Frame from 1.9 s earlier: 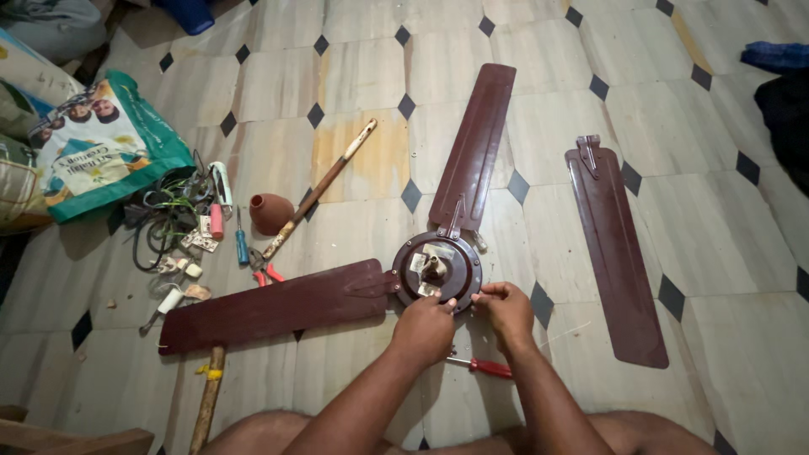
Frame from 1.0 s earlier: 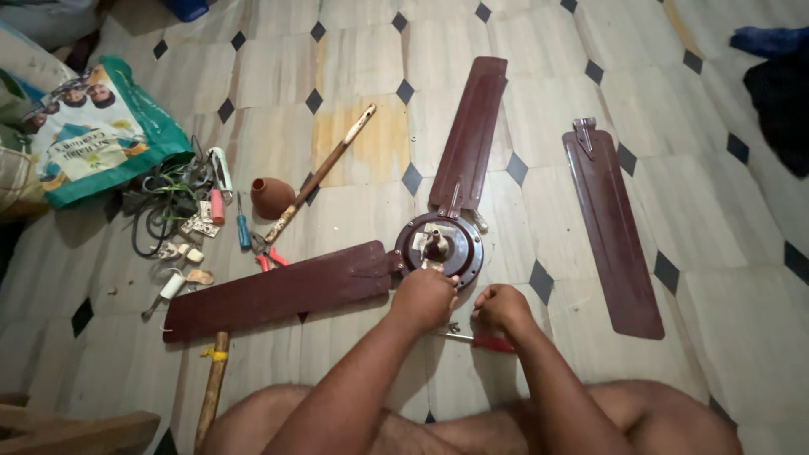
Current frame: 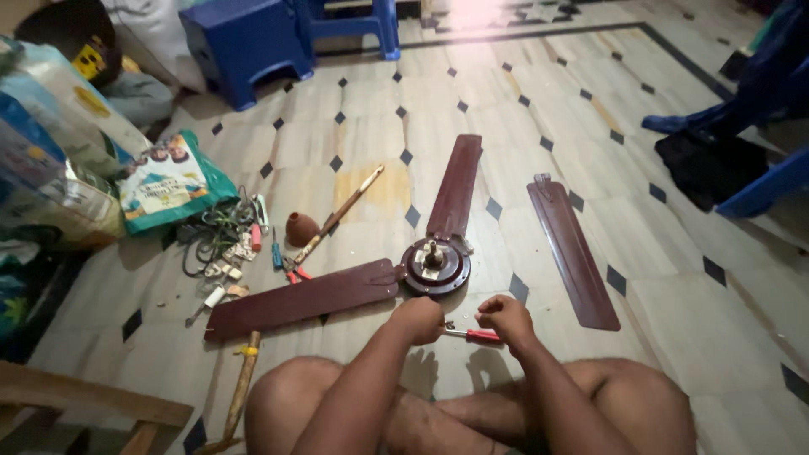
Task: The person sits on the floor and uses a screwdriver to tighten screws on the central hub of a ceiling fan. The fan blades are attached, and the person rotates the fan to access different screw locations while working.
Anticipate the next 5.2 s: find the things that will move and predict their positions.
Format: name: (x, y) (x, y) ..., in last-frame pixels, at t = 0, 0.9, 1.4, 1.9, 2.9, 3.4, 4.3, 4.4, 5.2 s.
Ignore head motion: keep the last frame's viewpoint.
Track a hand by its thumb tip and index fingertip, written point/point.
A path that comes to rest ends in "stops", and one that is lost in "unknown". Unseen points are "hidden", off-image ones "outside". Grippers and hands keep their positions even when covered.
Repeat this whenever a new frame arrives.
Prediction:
brown cone-shaped fan canopy: (301, 229) (301, 229) (301, 229) (301, 229) (344, 124) (381, 97) (391, 102) stops
left hand: (437, 330)/(437, 331) (454, 305)/(448, 301) (445, 295)/(419, 264) (453, 302)/(436, 251) (458, 295)/(442, 240) (457, 293)/(436, 237) (457, 291)/(437, 239) (456, 293)/(438, 242) (453, 293)/(439, 255)
right hand: (479, 318)/(483, 312) (475, 304)/(477, 303) (482, 300)/(486, 295) (478, 268)/(482, 255) (464, 293)/(471, 298) (504, 299)/(522, 296) (524, 300)/(521, 228) (521, 296)/(521, 227) (526, 308)/(515, 244)

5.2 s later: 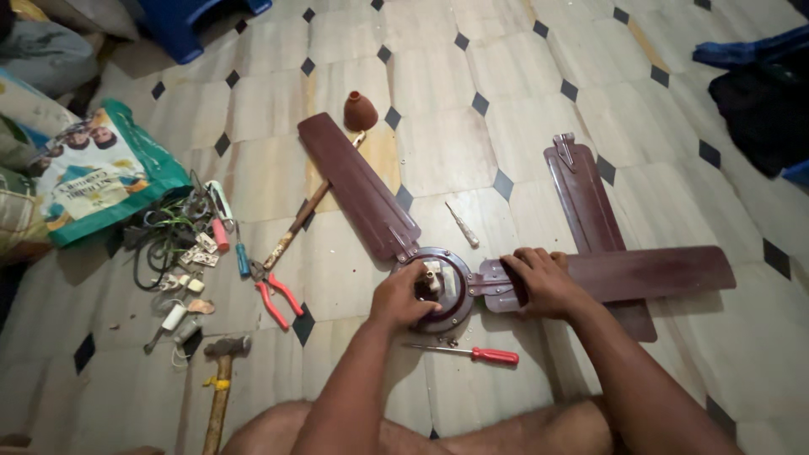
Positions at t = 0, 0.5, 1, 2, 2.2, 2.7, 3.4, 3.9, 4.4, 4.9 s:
maroon ceiling fan with two attached blades: (432, 288) (428, 286) (436, 309) (425, 286) (425, 286) (434, 289) stops
red-handled screwdriver: (475, 353) (475, 353) (475, 353) (533, 327) (545, 315) (536, 266) (525, 249) (508, 263) (508, 267) (495, 273)
left hand: (440, 308)/(424, 269) (441, 321)/(423, 264) (429, 325)/(420, 265) (432, 354)/(433, 335) (430, 346)/(429, 325) (460, 317)/(459, 277) (465, 311)/(428, 249) (458, 315)/(437, 268) (449, 319)/(436, 255) (453, 324)/(434, 254)
right hand: (517, 319)/(502, 254) (521, 318)/(504, 257) (499, 362)/(506, 336) (540, 314)/(546, 307) (558, 281)/(563, 291) (543, 238)/(541, 236) (573, 225)/(537, 236) (545, 240)/(520, 255) (552, 240)/(518, 263) (522, 244)/(502, 266)

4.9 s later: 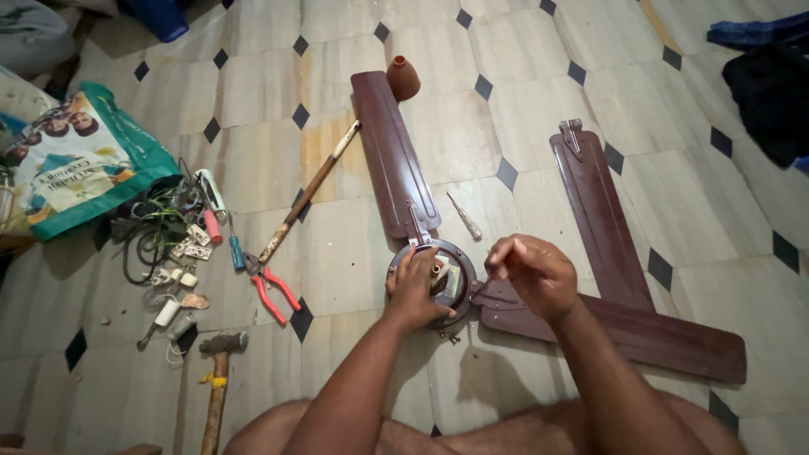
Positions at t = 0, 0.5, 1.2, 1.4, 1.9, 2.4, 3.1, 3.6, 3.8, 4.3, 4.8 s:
red-handled screwdriver: (497, 270) (494, 265) (490, 278) (488, 283) (484, 284) (497, 280) (491, 285) (473, 286) (480, 288) (474, 279) (491, 276)
left hand: (453, 319)/(433, 247) (453, 319)/(434, 251) (451, 320)/(436, 260) (451, 320)/(434, 249) (451, 321)/(437, 253) (451, 318)/(431, 249) (450, 322)/(433, 249) (451, 315)/(428, 249) (449, 316)/(432, 251) (452, 320)/(436, 258) (451, 323)/(440, 265)
right hand: (525, 240)/(504, 262) (529, 257)/(491, 255) (499, 280)/(501, 277) (497, 287)/(495, 280) (496, 281)/(496, 277) (482, 284)/(487, 289) (522, 254)/(517, 283) (467, 279)/(459, 281) (471, 273)/(444, 273) (479, 257)/(449, 240) (506, 259)/(490, 266)

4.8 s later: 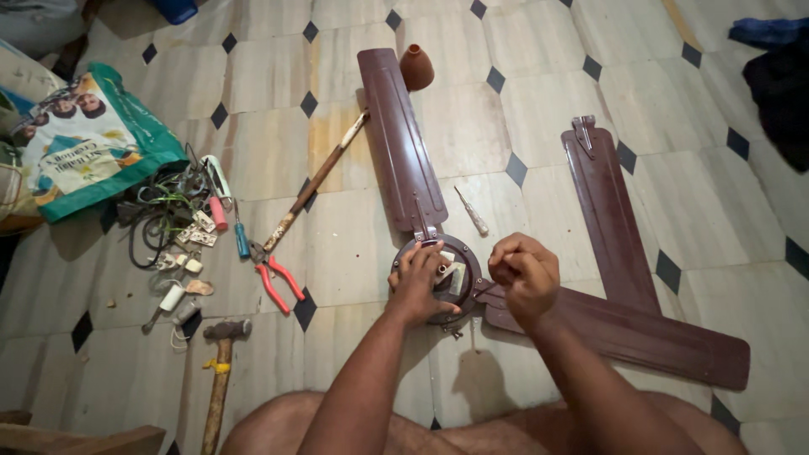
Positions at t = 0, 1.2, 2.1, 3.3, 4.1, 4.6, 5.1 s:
left hand: (456, 318)/(447, 260) (454, 317)/(441, 248) (453, 314)/(438, 250) (453, 315)/(434, 247) (454, 314)/(434, 246) (452, 319)/(439, 250) (451, 319)/(439, 252)
right hand: (515, 256)/(498, 263) (502, 249)/(522, 268) (476, 269)/(501, 260) (488, 271)/(497, 255) (530, 239)/(505, 263) (498, 245)/(500, 266) (520, 240)/(518, 263)

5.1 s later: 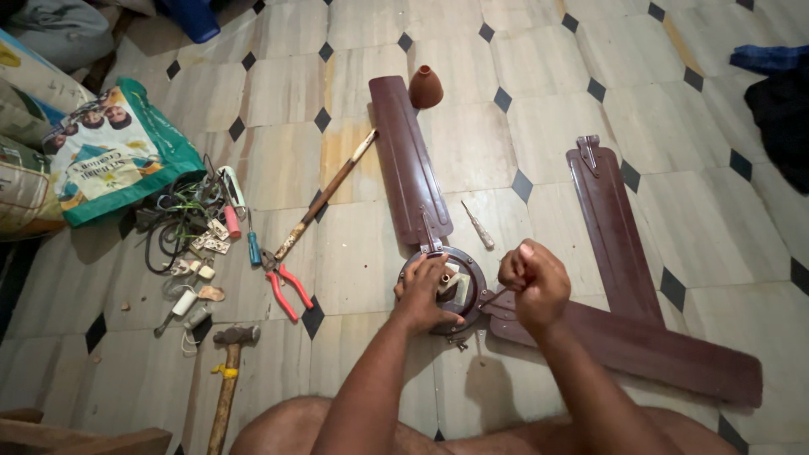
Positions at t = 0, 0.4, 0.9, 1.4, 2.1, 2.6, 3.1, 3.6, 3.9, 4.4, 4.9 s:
red-handled screwdriver: (509, 284) (498, 288) (504, 287) (492, 294) (490, 295) (502, 290) (510, 285) (502, 292) (503, 290) stops
right hand: (529, 250)/(527, 272) (495, 272)/(501, 280) (501, 270)/(523, 273) (506, 296)/(499, 289) (492, 293)/(506, 289) (502, 276)/(526, 277) (508, 279)/(522, 257) (519, 292)/(498, 280) (512, 298)/(493, 279) (509, 283)/(518, 267) (520, 284)/(507, 265)

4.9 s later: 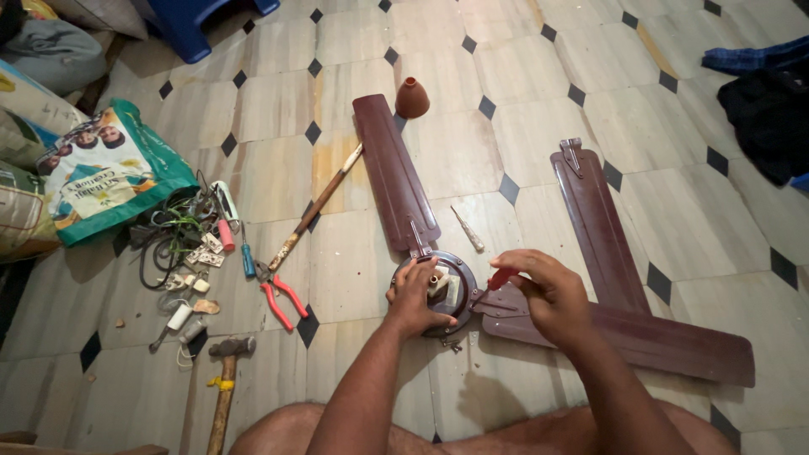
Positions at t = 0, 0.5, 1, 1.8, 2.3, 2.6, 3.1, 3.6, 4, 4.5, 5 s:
right hand: (509, 283)/(496, 265) (495, 277)/(493, 262) (507, 284)/(494, 270) (505, 280)/(494, 262) (506, 275)/(512, 251) (513, 270)/(519, 252) (507, 269)/(516, 251) (506, 270)/(512, 246) (507, 278)/(498, 259) (500, 288)/(498, 263) (502, 286)/(498, 268)

